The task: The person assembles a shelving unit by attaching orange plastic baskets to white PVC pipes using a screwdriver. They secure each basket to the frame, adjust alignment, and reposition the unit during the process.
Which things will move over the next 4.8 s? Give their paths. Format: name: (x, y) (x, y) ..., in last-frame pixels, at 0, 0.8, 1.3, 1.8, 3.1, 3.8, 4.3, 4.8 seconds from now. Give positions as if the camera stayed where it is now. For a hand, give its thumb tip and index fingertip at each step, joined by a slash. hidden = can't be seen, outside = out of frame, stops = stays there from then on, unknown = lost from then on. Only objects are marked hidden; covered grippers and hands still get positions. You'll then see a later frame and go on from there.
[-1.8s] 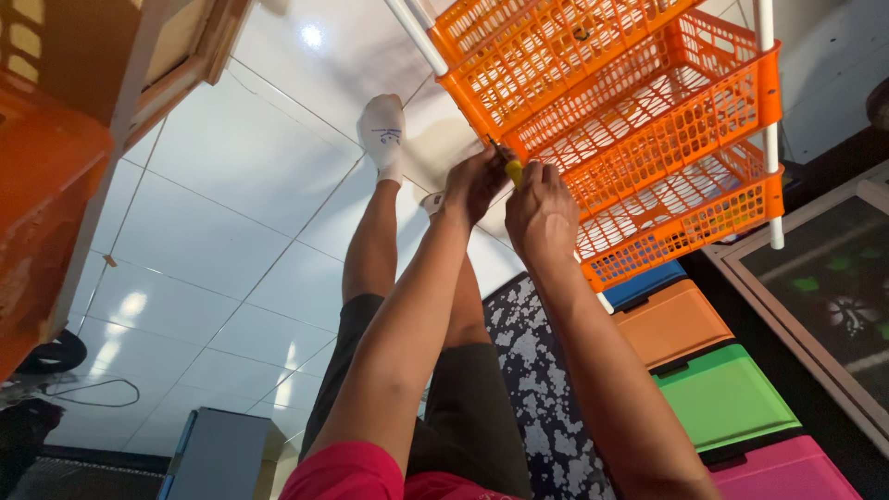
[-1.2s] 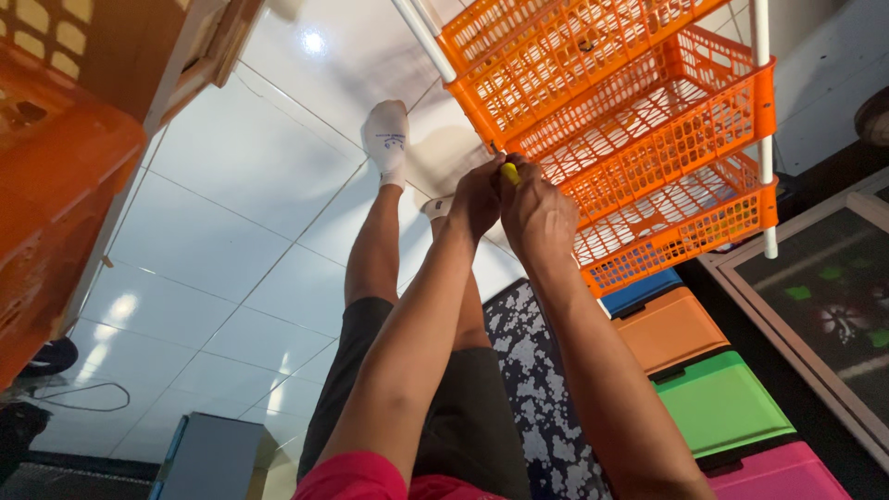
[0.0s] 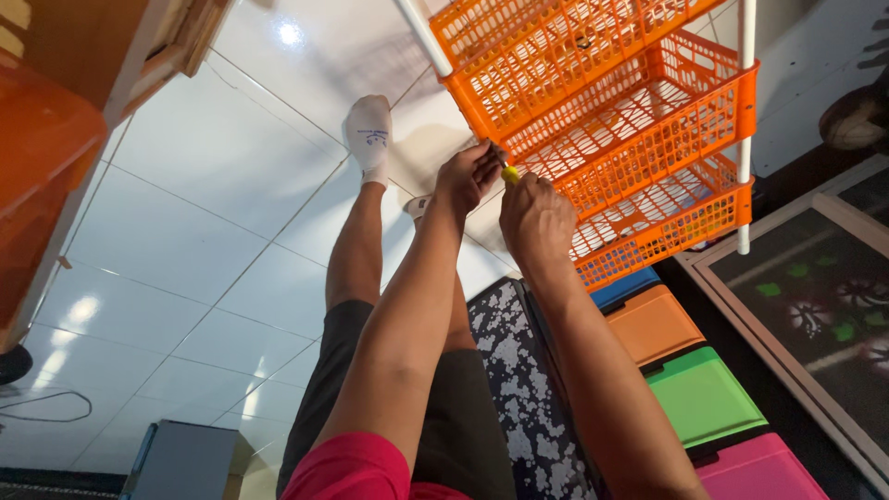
yellow-handled screwdriver: (510, 174) (508, 170) (498, 175) (494, 182) (500, 164) (483, 176) (485, 161) (490, 157)
left hand: (482, 142)/(491, 145) (483, 134)/(484, 136) (468, 111)/(451, 111) (467, 109)/(450, 110) (478, 148)/(491, 152) (483, 146)/(480, 160) (465, 154)/(478, 157) (470, 150)/(474, 158)
right hand: (509, 179)/(524, 196) (512, 187)/(519, 179) (488, 186)/(499, 192) (489, 171)/(486, 177) (506, 162)/(493, 172) (474, 177)/(489, 190) (500, 158)/(482, 195) (501, 158)/(486, 195)

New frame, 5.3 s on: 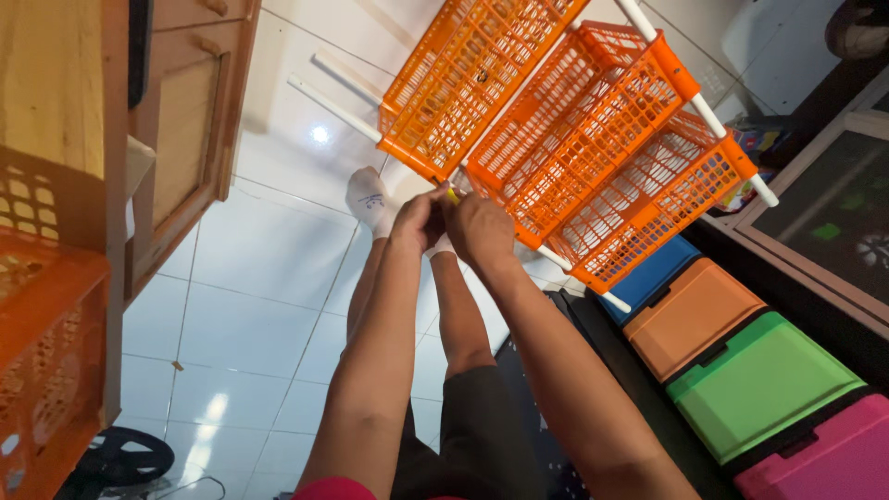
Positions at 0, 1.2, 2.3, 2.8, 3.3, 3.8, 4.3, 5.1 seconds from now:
yellow-handled screwdriver: (453, 196) (446, 184) (439, 132) outside outside (629, 38) outside outside
orange basket rack with white pipes: (569, 142) (570, 132) (587, 112) (587, 112) (587, 112) (587, 112) (595, 128) (593, 114)
left hand: (445, 182)/(453, 193) (438, 180)/(444, 188) (341, 67)/(340, 64) outside outside outside outside outside
right hand: (448, 203)/(467, 212) (452, 185)/(449, 217) (436, 143)/(440, 112) outside outside outside/(627, 3) outside outside

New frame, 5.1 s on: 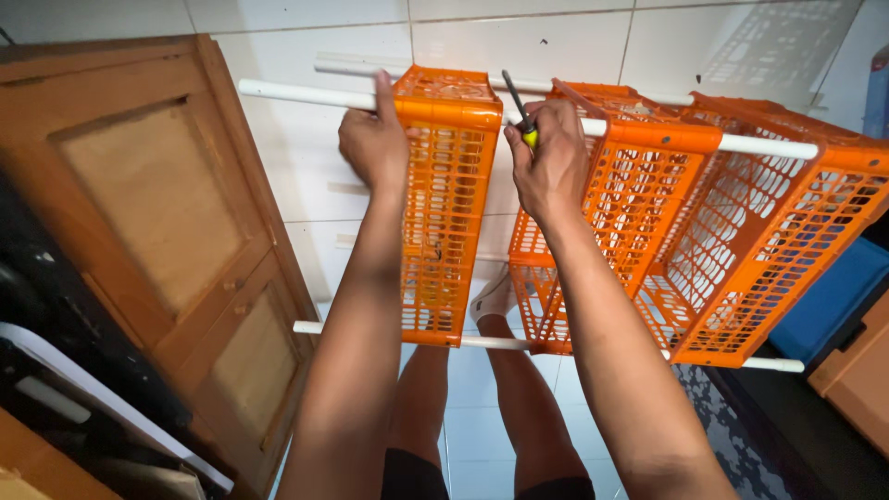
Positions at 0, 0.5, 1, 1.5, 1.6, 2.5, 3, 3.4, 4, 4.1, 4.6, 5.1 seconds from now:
yellow-handled screwdriver: (529, 133) (529, 125) (533, 122) (534, 119) (536, 119) (542, 120) (558, 109) stops
left hand: (383, 73)/(386, 115) (396, 86)/(381, 98) (381, 111)/(363, 94) (500, 153)/(448, 88) (500, 140)/(451, 93) (479, 133)/(442, 92) (345, 120)/(351, 92) (365, 107)/(349, 106) (380, 100)/(358, 102) (378, 122)/(362, 99) (396, 114)/(388, 111) (399, 111)/(396, 105)
right hand: (509, 129)/(527, 125) (502, 131)/(531, 123) (508, 135)/(538, 127) (501, 123)/(537, 113) (499, 122)/(537, 115) (504, 120)/(543, 118) (518, 117)/(545, 114) (524, 119)/(552, 115) (526, 117)/(549, 100) (531, 118)/(551, 101) (531, 117)/(557, 108) (526, 120)/(558, 111)

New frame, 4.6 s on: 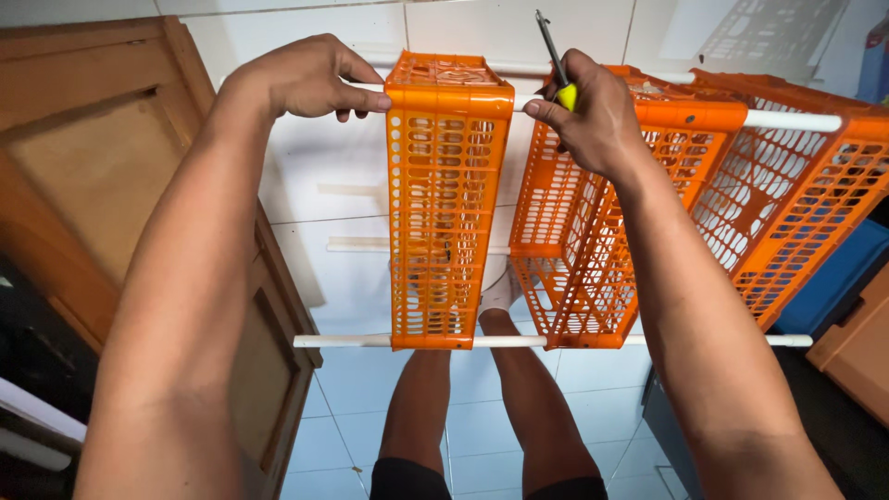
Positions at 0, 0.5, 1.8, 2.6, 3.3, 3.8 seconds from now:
yellow-handled screwdriver: (565, 94) (564, 95) (566, 94) (583, 91) (600, 83) (571, 104)
left hand: (388, 108)/(378, 105) (391, 105)/(386, 99) (358, 102)/(339, 99) (363, 107)/(340, 105) (365, 103)/(364, 93) (378, 72)/(360, 85)
right hand: (530, 106)/(556, 95) (524, 109)/(557, 98) (526, 103)/(550, 104) (538, 94)/(557, 101) (550, 78)/(566, 86) (543, 126)/(562, 120)

